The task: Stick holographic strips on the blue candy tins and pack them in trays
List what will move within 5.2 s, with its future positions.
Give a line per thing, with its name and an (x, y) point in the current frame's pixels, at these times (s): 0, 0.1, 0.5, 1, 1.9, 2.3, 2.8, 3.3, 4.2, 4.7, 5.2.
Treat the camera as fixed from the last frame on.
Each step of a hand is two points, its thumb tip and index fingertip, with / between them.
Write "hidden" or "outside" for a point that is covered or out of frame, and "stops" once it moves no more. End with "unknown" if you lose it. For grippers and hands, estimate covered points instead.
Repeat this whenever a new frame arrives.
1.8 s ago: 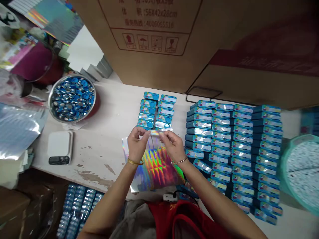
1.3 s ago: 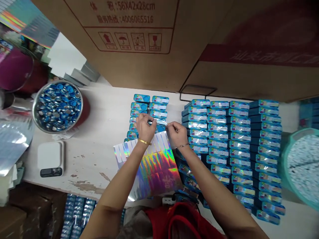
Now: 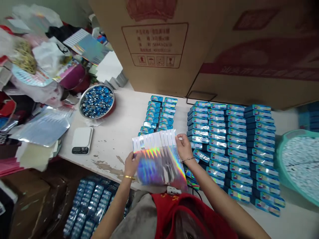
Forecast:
holographic sticker sheet: (159, 161) (158, 165) (151, 184) (112, 204) (86, 170) (99, 178) (108, 174) (118, 179) (129, 159) (126, 159) (144, 116)
holographic strip: hidden hidden hidden hidden hidden hidden hidden hidden hidden (136, 147) (139, 140)
left hand: (141, 152)/(138, 153) (140, 161)/(138, 158) (125, 192)/(124, 185) (97, 226)/(105, 205) (48, 183)/(65, 169) (54, 168)/(69, 158) (75, 157)/(74, 156) (97, 169)/(93, 172) (135, 145)/(138, 143) (133, 150)/(136, 150) (135, 140)/(134, 142)
right hand: (175, 137)/(177, 139) (176, 142)/(178, 144) (172, 169)/(179, 149) (113, 219)/(115, 174) (79, 195)/(89, 153) (79, 174)/(88, 156) (95, 166)/(107, 166) (119, 165)/(124, 168) (135, 143)/(136, 146) (134, 141)/(136, 144) (161, 108)/(166, 111)

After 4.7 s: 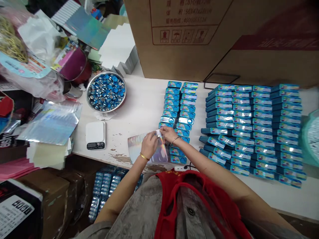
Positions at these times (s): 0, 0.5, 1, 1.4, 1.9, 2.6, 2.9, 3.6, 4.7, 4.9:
holographic sticker sheet: (148, 149) (163, 103) (172, 97) (172, 97) (172, 97) (172, 97) (172, 97) (167, 100) (173, 102) (173, 102)
holographic strip: (160, 136) (181, 126) (193, 120) (195, 144) (190, 161) (184, 157) stops
holographic strip: hidden hidden hidden hidden hidden hidden hidden (182, 92) (191, 148) (187, 150)
left hand: (158, 140)/(159, 139) (175, 127)/(172, 130) (194, 121)/(186, 124) (194, 144)/(186, 145) (181, 159)/(180, 161) (178, 158)/(168, 150) (179, 131)/(179, 129) (183, 89)/(183, 91) (186, 146)/(181, 148) (181, 148)/(179, 150)
right hand: (157, 130)/(160, 133) (189, 91)/(191, 95) (221, 103)/(207, 104) (203, 145)/(200, 149) (197, 163)/(196, 166) (192, 163)/(188, 157) (198, 141)/(195, 131) (184, 99)/(184, 91) (197, 148)/(194, 154) (194, 151)/(193, 156)

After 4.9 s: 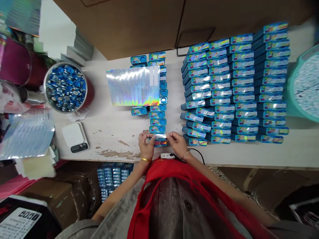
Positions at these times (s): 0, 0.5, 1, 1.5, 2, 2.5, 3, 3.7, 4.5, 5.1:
holographic sticker sheet: (134, 86) (134, 86) (129, 85) (131, 90) (134, 88) (134, 88) (134, 88) (130, 92) (133, 87) (133, 87)
holographic strip: hidden hidden hidden (141, 77) (153, 113) (161, 129) (158, 130) stops
holographic strip: hidden hidden hidden hidden hidden hidden hidden (137, 80) (159, 122) (160, 120)
left hand: (154, 135)/(153, 137) (154, 135)/(146, 132) (132, 86)/(134, 82) (142, 74)/(144, 76) (146, 112)/(142, 115) (155, 129)/(154, 131) (155, 129)/(144, 125) (137, 73)/(139, 76) (155, 120)/(149, 123) (156, 121)/(155, 122)
right hand: (167, 135)/(168, 140) (166, 136)/(165, 132) (157, 98)/(156, 88) (147, 87)/(147, 78) (173, 98)/(166, 95) (167, 128)/(168, 133) (166, 129)/(168, 124) (146, 85)/(143, 81) (175, 118)/(165, 122) (167, 120)/(166, 123)

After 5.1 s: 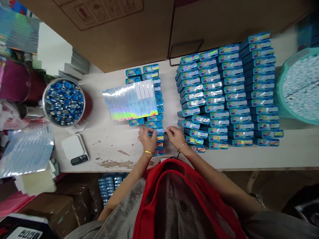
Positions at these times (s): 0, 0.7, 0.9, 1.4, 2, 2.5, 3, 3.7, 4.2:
holographic strip: hidden hidden hidden (133, 100) (158, 127) (157, 123) (156, 125) (153, 126) (153, 126)
left hand: (155, 131)/(154, 132) (144, 122)/(138, 122) (129, 92)/(132, 89) (133, 99)/(135, 100) (153, 126)/(150, 129) (151, 124)/(149, 124) (149, 123)/(143, 121) (126, 95)/(129, 94) (124, 97)/(125, 92)
right hand: (166, 129)/(165, 133) (165, 116)/(164, 112) (147, 104)/(143, 97) (141, 101)/(138, 96) (163, 128)/(163, 131) (163, 123)/(162, 124) (164, 119)/(163, 117) (139, 102)/(136, 99) (139, 103)/(137, 100)

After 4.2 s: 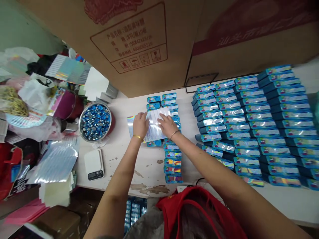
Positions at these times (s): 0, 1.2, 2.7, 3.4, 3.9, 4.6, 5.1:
holographic sticker sheet: (151, 125) (152, 125) (150, 121) (149, 123) (147, 120) stops
holographic strip: (147, 120) (181, 146) (171, 136) stops
holographic strip: hidden hidden hidden (142, 123) (168, 135) (177, 131) (174, 131)
left hand: (147, 119)/(148, 115) (179, 144)/(174, 147) (155, 122)/(156, 120) (143, 122)/(144, 122) (164, 134)/(159, 138) (173, 130)/(171, 130) (169, 133)/(169, 127)
right hand: (159, 124)/(157, 121) (186, 145)/(186, 149) (167, 121)/(163, 117) (157, 121)/(152, 117) (171, 135)/(170, 139) (183, 131)/(182, 133) (182, 128)/(183, 125)

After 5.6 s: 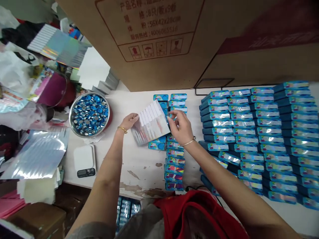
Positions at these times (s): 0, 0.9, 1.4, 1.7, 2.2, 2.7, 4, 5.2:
holographic sticker sheet: (150, 123) (184, 171) (179, 169) (177, 167) (177, 167) (177, 167) (175, 176) (177, 169)
holographic strip: hidden (169, 155) (172, 153) (184, 137) (182, 129) (181, 129) (179, 139) hidden
holographic strip: hidden hidden hidden hidden hidden hidden (167, 172) (182, 122)
right hand: (170, 117)/(169, 113) (174, 147)/(176, 150) (184, 154)/(179, 144) (191, 137)/(189, 143) (190, 130)/(188, 130) (189, 129)/(187, 129) (171, 155)/(168, 153) (189, 123)/(187, 126)

